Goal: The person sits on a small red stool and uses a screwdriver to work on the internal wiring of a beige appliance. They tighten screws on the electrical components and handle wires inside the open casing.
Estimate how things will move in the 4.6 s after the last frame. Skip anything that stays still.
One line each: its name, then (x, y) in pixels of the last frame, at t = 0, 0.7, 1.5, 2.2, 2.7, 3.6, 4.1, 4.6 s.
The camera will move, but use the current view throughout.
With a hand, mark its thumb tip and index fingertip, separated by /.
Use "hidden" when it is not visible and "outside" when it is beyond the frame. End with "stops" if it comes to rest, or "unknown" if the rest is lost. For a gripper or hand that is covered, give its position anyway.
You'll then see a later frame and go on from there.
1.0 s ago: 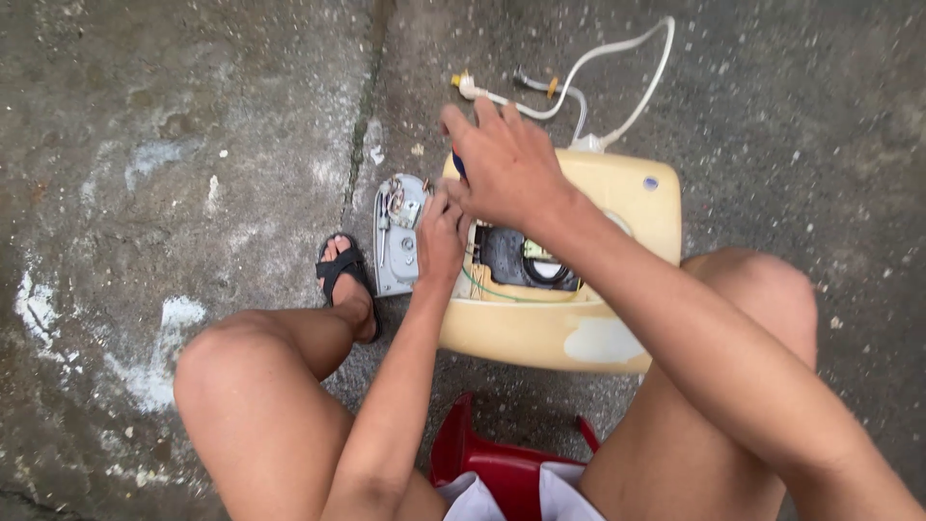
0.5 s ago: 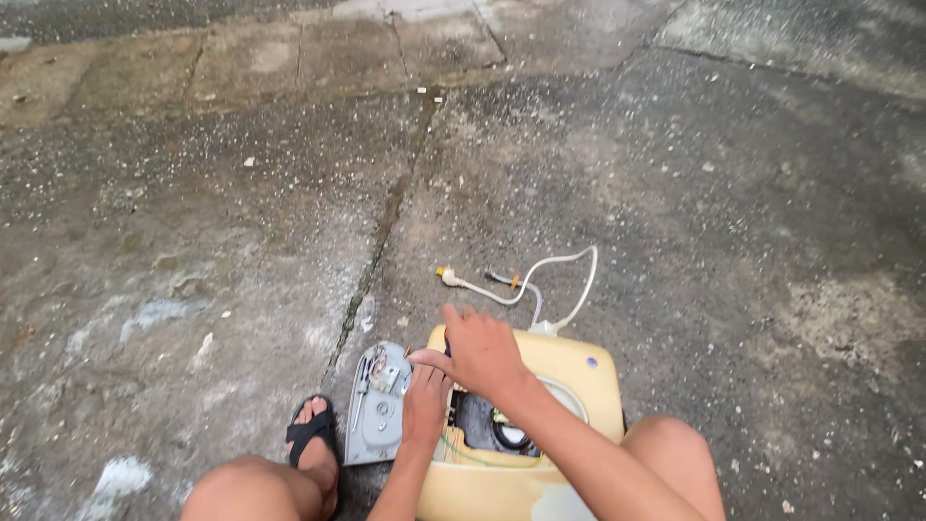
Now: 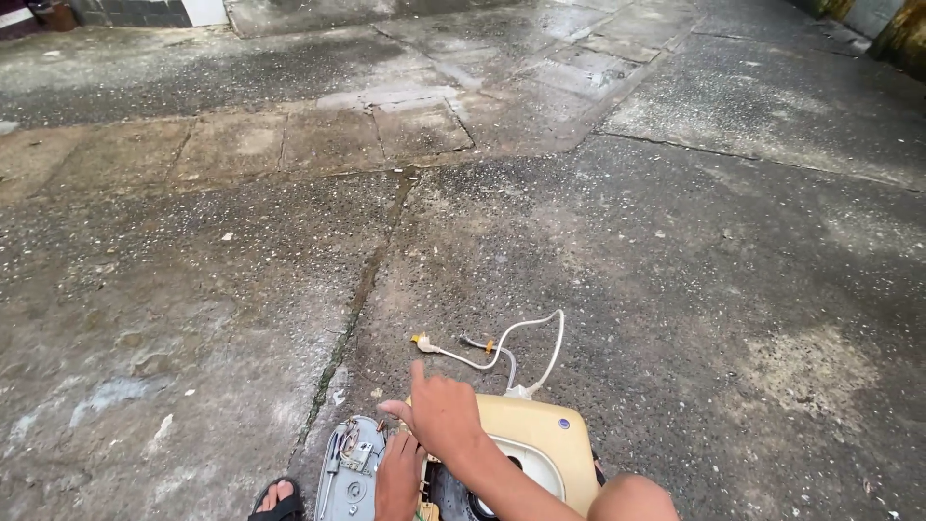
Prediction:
screwdriver with orange and blue handle: hidden hidden hidden (407, 407) (417, 409) (416, 403) (385, 413) (369, 419)
right hand: (381, 404)/(419, 377) (414, 418)/(412, 379) (381, 398)/(418, 380) (403, 422)/(405, 384) (409, 421)/(399, 374) (390, 409)/(415, 380) (384, 431)/(385, 412) (376, 433)/(375, 414)

